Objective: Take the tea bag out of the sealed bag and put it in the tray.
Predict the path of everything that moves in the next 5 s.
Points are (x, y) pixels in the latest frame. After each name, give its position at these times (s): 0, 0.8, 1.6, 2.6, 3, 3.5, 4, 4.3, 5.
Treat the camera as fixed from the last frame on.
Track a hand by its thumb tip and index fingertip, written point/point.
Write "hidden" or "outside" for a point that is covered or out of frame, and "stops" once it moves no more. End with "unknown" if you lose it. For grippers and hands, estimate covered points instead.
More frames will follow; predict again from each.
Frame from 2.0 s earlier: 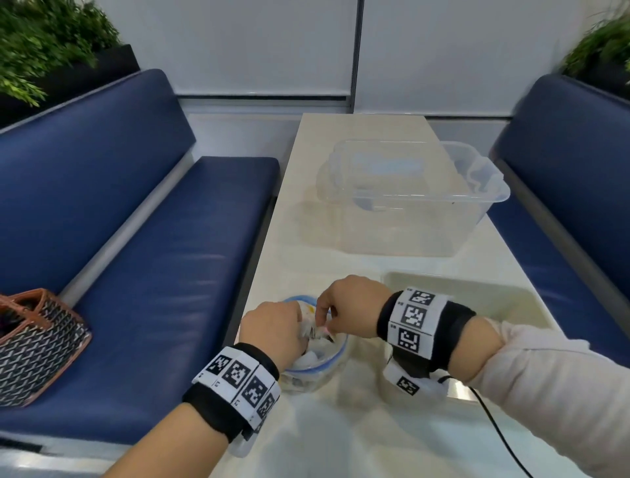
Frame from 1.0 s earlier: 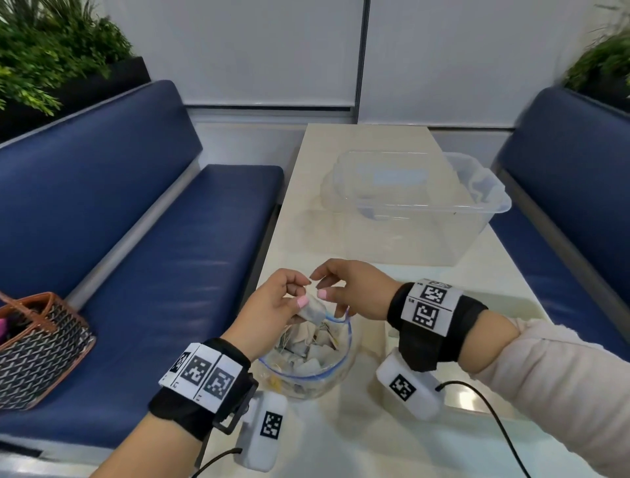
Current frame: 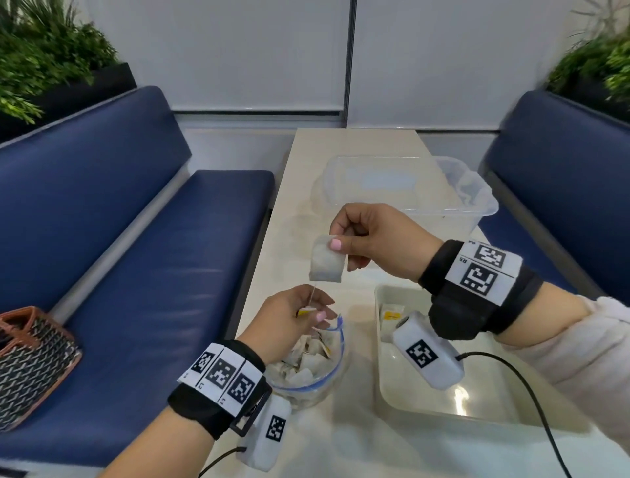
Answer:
white tea bag with yellow tag: (327, 259) (356, 293) (393, 333) (391, 339) stops
white tea bag with yellow tag: hidden hidden hidden hidden hidden hidden (297, 338) (288, 328) (331, 305)
left hand: (323, 311)/(330, 305) (344, 283)/(339, 244) (392, 377)/(377, 366) (386, 371)/(369, 363) (289, 326)/(300, 326) (295, 330)/(300, 315) (283, 323)/(299, 314) (281, 304)/(286, 313) (321, 280)/(330, 286)
right hand: (326, 240)/(335, 241) (352, 279)/(358, 273) (403, 333)/(403, 330) (403, 330)/(408, 325) (378, 296)/(388, 292) (342, 303)/(356, 300) (336, 308)/(349, 304) (330, 305)/(343, 302) (324, 289)/(335, 287)

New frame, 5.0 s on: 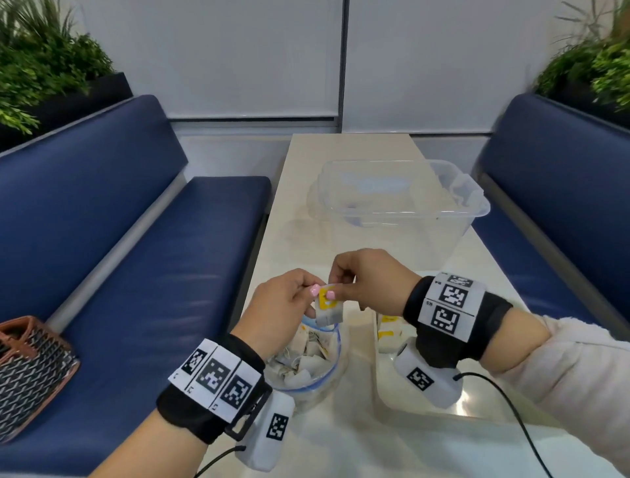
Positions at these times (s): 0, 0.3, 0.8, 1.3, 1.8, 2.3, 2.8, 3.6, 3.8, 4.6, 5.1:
white tea bag with yellow tag: (328, 306) (398, 317) (393, 343) (392, 350) (391, 357) stops
white tea bag with yellow tag: hidden hidden hidden hidden hidden hidden (311, 357) (308, 332) (311, 334) (310, 296) (323, 274)
white tea bag with yellow tag: hidden hidden hidden hidden (297, 342) (302, 342) (269, 317) (254, 308) (265, 319) (276, 309) (315, 311)
left hand: (318, 283)/(327, 288) (381, 348)/(376, 321) (397, 399)/(389, 374) (395, 392)/(387, 369) (294, 341)/(301, 319) (291, 336)/(298, 330) (278, 313)/(271, 317) (262, 301)/(263, 301) (268, 308)/(271, 305) (290, 300)/(293, 305) (329, 290)/(323, 293)
right hand: (321, 291)/(332, 289) (399, 309)/(403, 307) (401, 336)/(401, 334) (400, 342)/(400, 334) (396, 331)/(400, 319) (384, 322)/(390, 313) (310, 348)/(299, 343) (309, 318)/(312, 316) (308, 316)/(308, 306) (318, 300)/(298, 290) (322, 269)/(340, 283)

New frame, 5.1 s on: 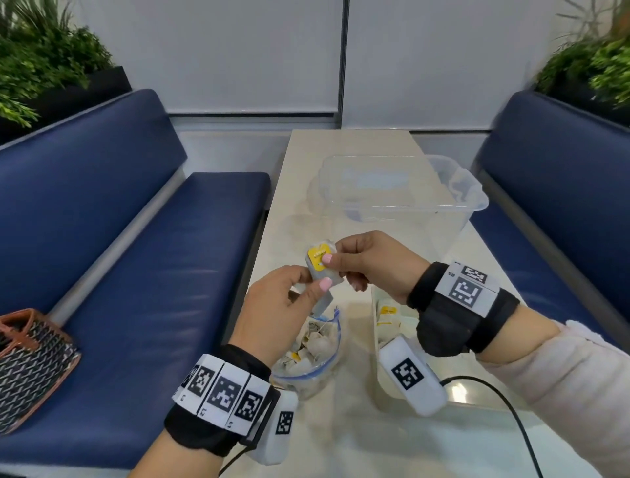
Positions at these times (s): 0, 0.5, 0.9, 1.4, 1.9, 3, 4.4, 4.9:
white tea bag with yellow tag: (324, 263) (399, 292) (404, 351) (390, 346) (392, 355) (381, 340) hidden hidden
white tea bag with yellow tag: (316, 299) (356, 301) (347, 308) (344, 306) (346, 308) (351, 312) (393, 302) (400, 358)
left hand: (330, 278)/(324, 282) (382, 299)/(371, 290) (363, 300)/(359, 292) (363, 303)/(360, 295) (367, 306)/(362, 296) (364, 319)/(370, 305) (404, 337)/(387, 267) (384, 381)/(389, 360)
right hand: (323, 258)/(341, 272) (402, 286)/(406, 287) (415, 345)/(414, 340) (405, 342)/(401, 339) (404, 357)/(412, 342) (408, 361)/(377, 353) (397, 298)/(393, 291) (405, 349)/(403, 342)

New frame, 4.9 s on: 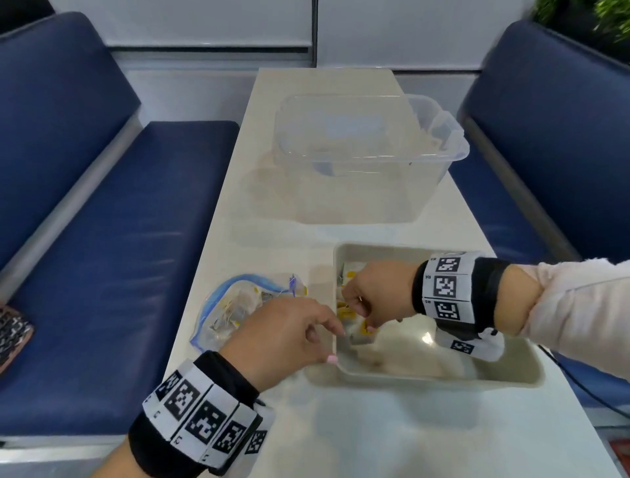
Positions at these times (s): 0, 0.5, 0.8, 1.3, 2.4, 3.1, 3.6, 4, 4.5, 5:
white tea bag with yellow tag: (360, 330) (348, 316) (344, 321) stops
white tea bag with yellow tag: hidden hidden hidden hidden hidden hidden (274, 317) (259, 287) (257, 267) (263, 252)
white tea bag with yellow tag: hidden hidden hidden hidden hidden hidden hidden hidden (250, 302) (244, 316)
left hand: (339, 359)/(345, 336) (347, 375)/(351, 368) (348, 375)/(353, 369) (349, 375)/(353, 370) (344, 364)/(349, 356) (270, 312)/(269, 310) (265, 293)/(263, 295) (247, 259)/(246, 270) (256, 293)/(243, 248) (241, 299)/(244, 279)
right hand: (366, 319)/(364, 312) (357, 304)/(349, 306) (345, 316)/(350, 309) (374, 343)/(361, 335) (373, 355)/(348, 337) (281, 295)/(283, 290) (270, 313)/(272, 296) (258, 282)/(271, 282) (262, 266)/(273, 269) (273, 240)/(266, 241)

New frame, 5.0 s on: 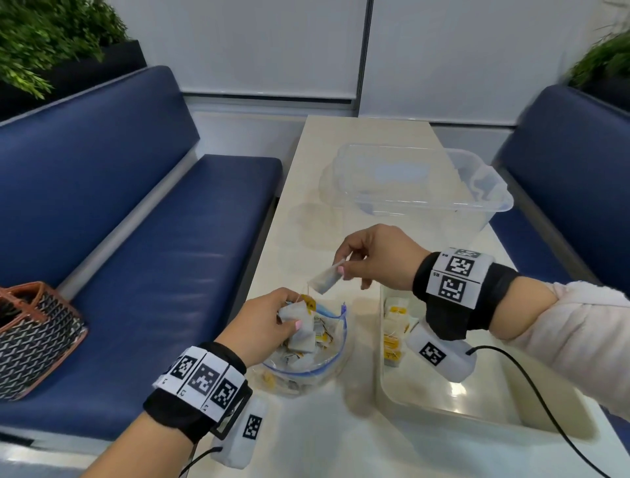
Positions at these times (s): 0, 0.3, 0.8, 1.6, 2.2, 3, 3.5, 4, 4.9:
white tea bag with yellow tag: (327, 278) (336, 275) (428, 274) (422, 312) stops
white tea bag with yellow tag: (302, 335) (302, 336) (302, 338) (309, 342) (311, 335) (328, 295) (348, 278) (354, 271) (340, 278)
white tea bag with yellow tag: (292, 314) (295, 316) (295, 316) (299, 321) (303, 312) (303, 258) (293, 289) (299, 323) (301, 327)
left hand: (300, 319)/(305, 301) (299, 320)/(305, 303) (301, 319)/(308, 305) (307, 327)/(313, 313) (309, 317)/(317, 305) (306, 256)/(313, 247) (289, 278)/(297, 268) (296, 303)/(301, 284) (305, 250)/(328, 245)
right hand: (338, 268)/(334, 269) (342, 267)/(337, 263) (424, 267)/(429, 264) (428, 300)/(431, 304) (435, 296)/(431, 298) (323, 290)/(335, 289) (344, 274)/(349, 271) (349, 261)/(349, 260) (338, 263)/(340, 260)

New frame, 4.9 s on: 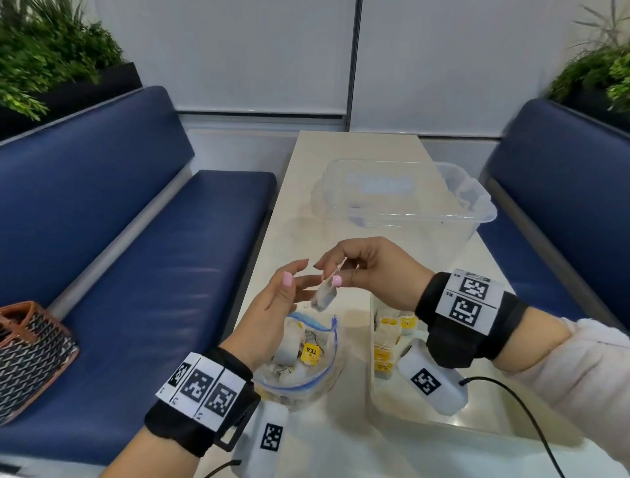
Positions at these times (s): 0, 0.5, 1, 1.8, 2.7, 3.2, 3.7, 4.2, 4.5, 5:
white tea bag with yellow tag: (326, 292) (349, 300) (355, 274) (344, 273) (352, 263) (368, 274) (431, 302) (419, 332) (413, 327) (409, 325)
left hand: (291, 266)/(315, 260) (352, 296)/(353, 284) (356, 277)/(360, 268) (350, 284)/(353, 271) (361, 260)/(366, 256) (367, 268)/(358, 268) (372, 308)/(371, 297) (384, 387)/(391, 364) stops
right hand: (325, 277)/(325, 274) (348, 282)/(340, 277) (383, 254)/(378, 252) (361, 290)/(372, 280) (357, 282)/(369, 279) (379, 253)/(385, 255) (425, 288)/(429, 287) (425, 322)/(421, 324) (418, 317)/(420, 321) (414, 313)/(411, 316)

